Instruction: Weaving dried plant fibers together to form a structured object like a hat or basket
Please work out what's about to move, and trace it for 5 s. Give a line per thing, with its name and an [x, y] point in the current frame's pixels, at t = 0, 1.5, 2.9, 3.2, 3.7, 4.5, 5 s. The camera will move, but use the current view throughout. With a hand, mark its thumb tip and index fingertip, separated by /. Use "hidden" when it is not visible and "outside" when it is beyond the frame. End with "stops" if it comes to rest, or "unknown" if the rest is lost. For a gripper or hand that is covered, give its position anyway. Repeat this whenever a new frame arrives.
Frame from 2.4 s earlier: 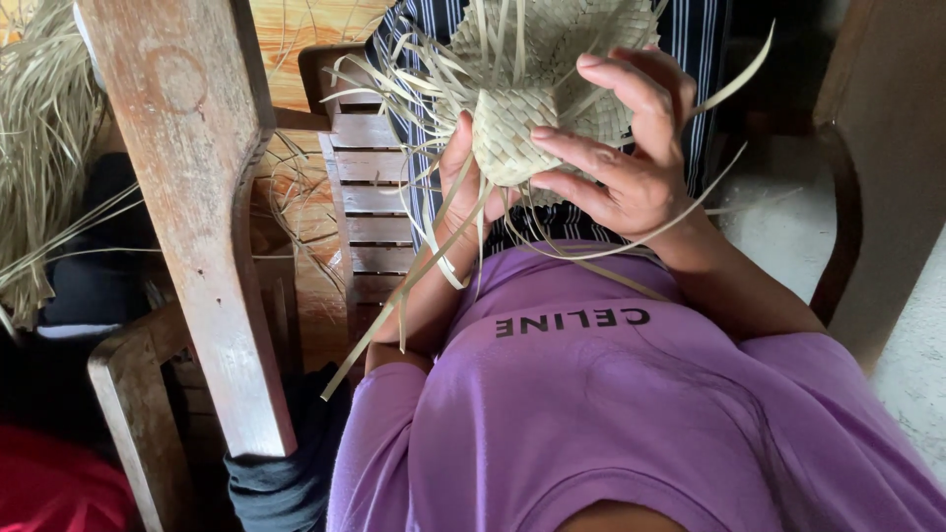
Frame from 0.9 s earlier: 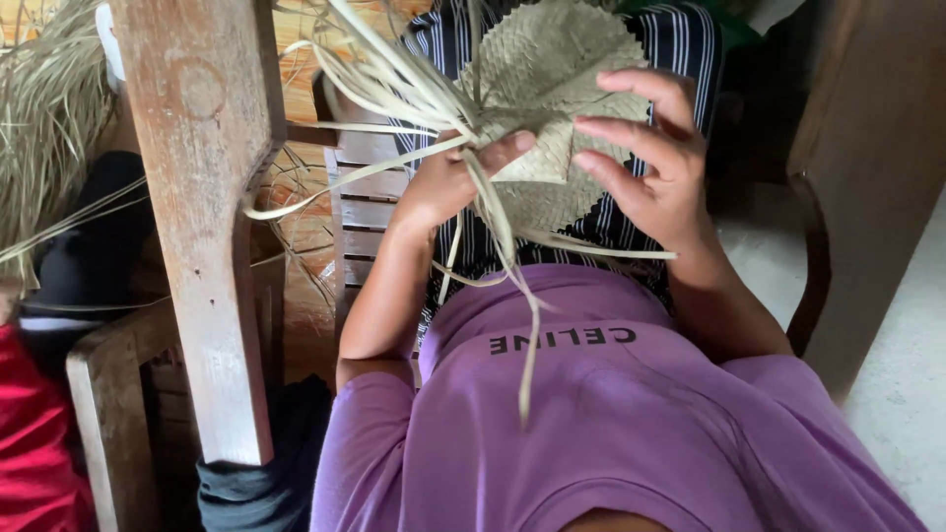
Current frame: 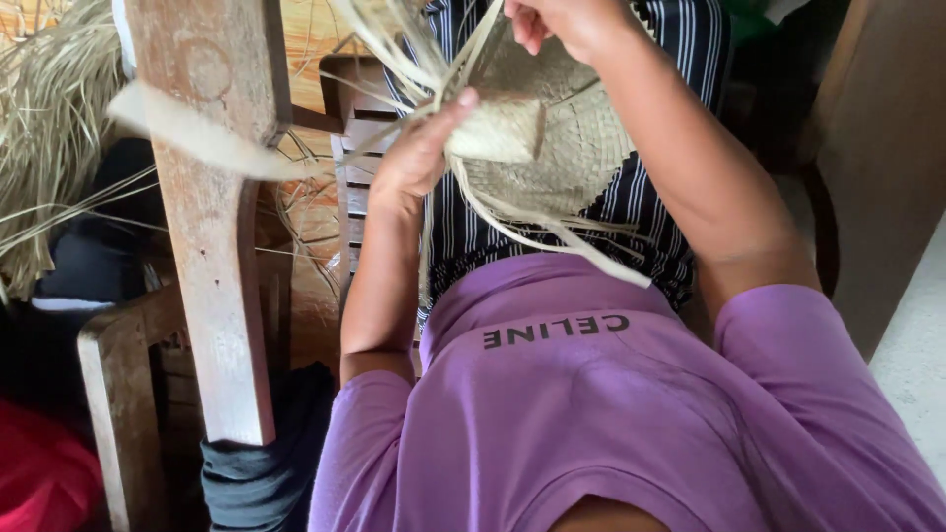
small woven straw basket with loose strands: [495, 127] [478, 145] [483, 128] [491, 124] [494, 126] stops
left hand: [475, 99]/[477, 89] [456, 68]/[491, 63] [455, 159]/[480, 58] [462, 143]/[490, 51] [485, 54]/[513, 40] [490, 55]/[490, 61] [490, 64]/[508, 64]
right hand: outside/[512, 16] [465, 219]/[439, 126] [462, 215]/[502, 158] [467, 209]/[500, 148] [475, 207]/[508, 156] [478, 211]/[513, 140] [483, 219]/[522, 151]

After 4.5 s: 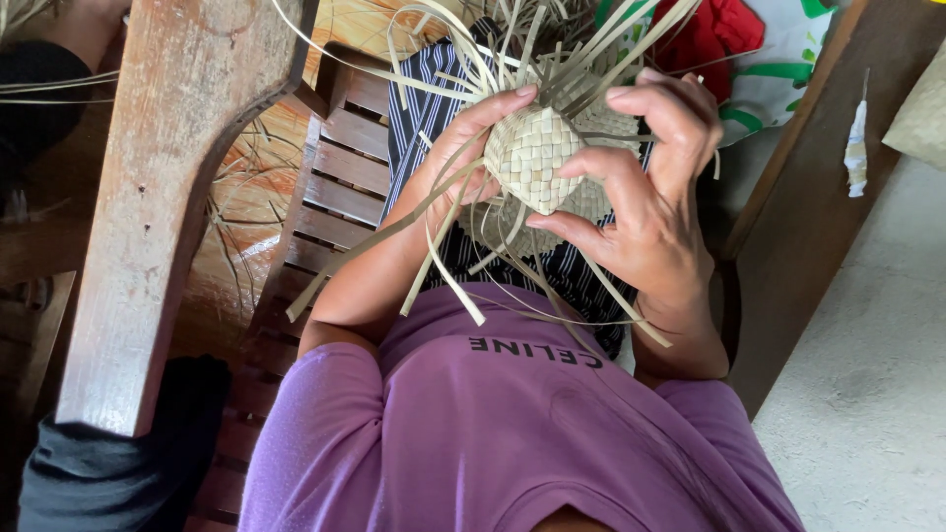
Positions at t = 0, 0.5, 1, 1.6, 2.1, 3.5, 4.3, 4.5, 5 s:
small woven straw basket with loose strands: [535, 155] [535, 159] [535, 162] [531, 170] [528, 168] [517, 158] [506, 120] [492, 137] [497, 160]
left hand: [534, 93]/[530, 98] [538, 100]/[549, 106] [535, 101]/[544, 109] [530, 107]/[535, 116] [530, 108]/[541, 123] [516, 95]/[536, 98] [508, 79]/[498, 98] [505, 131]/[501, 133] [495, 160]/[500, 155]
right hand: [522, 221]/[568, 167] [522, 229]/[571, 179] [519, 224]/[560, 172] [524, 244]/[572, 180] [512, 238]/[560, 175] [506, 227]/[518, 165] [559, 174]/[583, 110] [535, 187]/[543, 167] [515, 163]/[517, 165]

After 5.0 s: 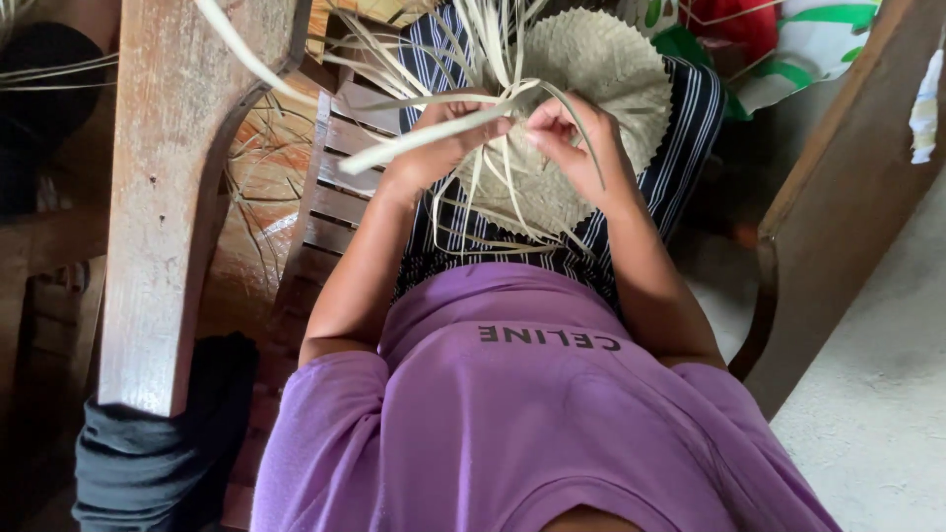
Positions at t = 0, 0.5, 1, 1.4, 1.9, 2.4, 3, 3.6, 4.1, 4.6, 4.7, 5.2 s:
small woven straw basket with loose strands: [510, 130] [513, 132] [509, 140] [501, 140] [499, 157] [484, 157] [530, 128] [542, 142] [529, 157] [510, 162] [508, 161] [501, 151]
left hand: [508, 130]/[513, 124] [514, 129]/[525, 121] [510, 134]/[509, 121] [497, 126]/[494, 137] [416, 105]/[422, 109] [459, 135]/[455, 146] [497, 120]/[489, 135] [507, 108]/[505, 134] [492, 145]/[500, 154] [487, 156]/[491, 150] [479, 151]/[483, 141] [483, 156]/[482, 141]
right hand: [529, 133]/[532, 134] [526, 123]/[532, 118] [515, 133]/[513, 120] [501, 147]/[504, 124] [497, 151]/[476, 132] [488, 160]/[475, 143] [509, 156]/[514, 101] [606, 88]/[607, 68] [508, 162]/[522, 139] [500, 165]/[500, 146] [494, 165]/[496, 140] [491, 134]/[489, 124]

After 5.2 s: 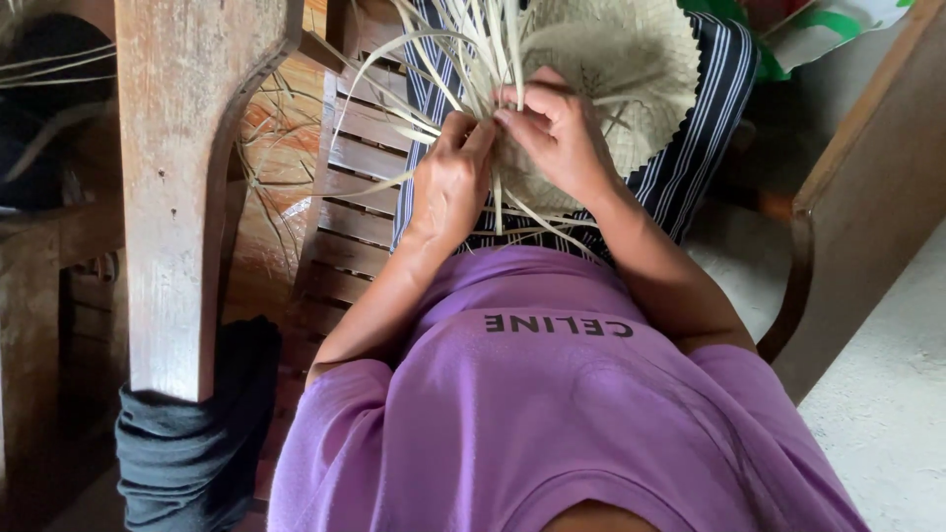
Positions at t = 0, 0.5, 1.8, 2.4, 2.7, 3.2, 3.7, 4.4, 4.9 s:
small woven straw basket with loose strands: [510, 133] [518, 135] [518, 167] [524, 167] [523, 170] [519, 169] [511, 166] [516, 167] [517, 172]
left hand: [490, 139]/[490, 123] [497, 140]/[500, 133] [477, 163]/[490, 157] [488, 173]/[496, 170] [501, 170]/[498, 160] [472, 145]/[479, 161] [474, 171]/[490, 162] [491, 156]/[495, 149] [488, 166]/[486, 162]
right hand: [499, 115]/[496, 105] [515, 117]/[519, 114] [514, 183]/[497, 171] [514, 179]/[501, 173] [521, 173]/[507, 165] [514, 166]/[516, 158] [503, 168]/[506, 162] [498, 182]/[507, 171] [496, 189]/[496, 180]

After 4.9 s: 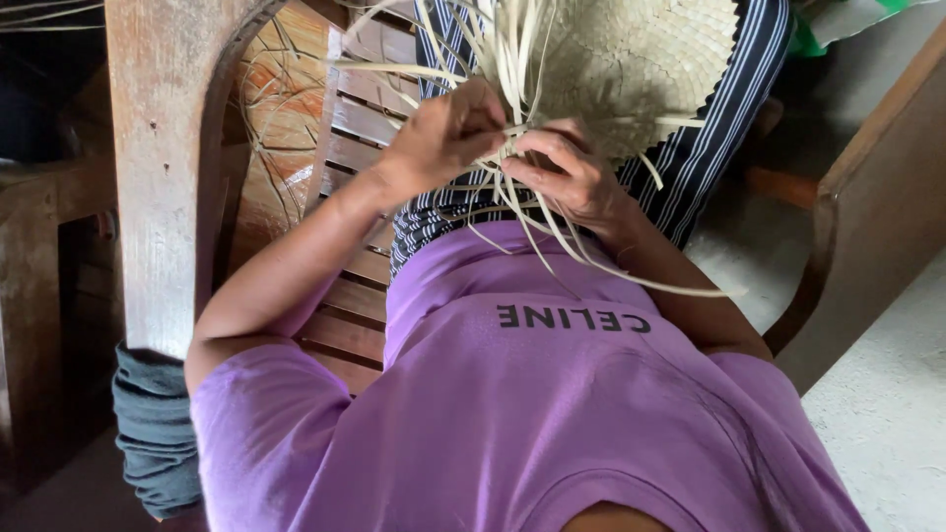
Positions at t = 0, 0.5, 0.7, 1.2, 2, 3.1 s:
left hand: [499, 140]/[497, 135] [428, 120]/[412, 112] [436, 147]/[456, 126] [499, 142]/[503, 138] [511, 126]/[513, 130] [511, 135]/[515, 140]
right hand: [506, 165]/[506, 155] [508, 160]/[505, 161] [500, 160]/[505, 151] [508, 164]/[518, 148] [512, 155]/[536, 102] [518, 151]/[515, 152]

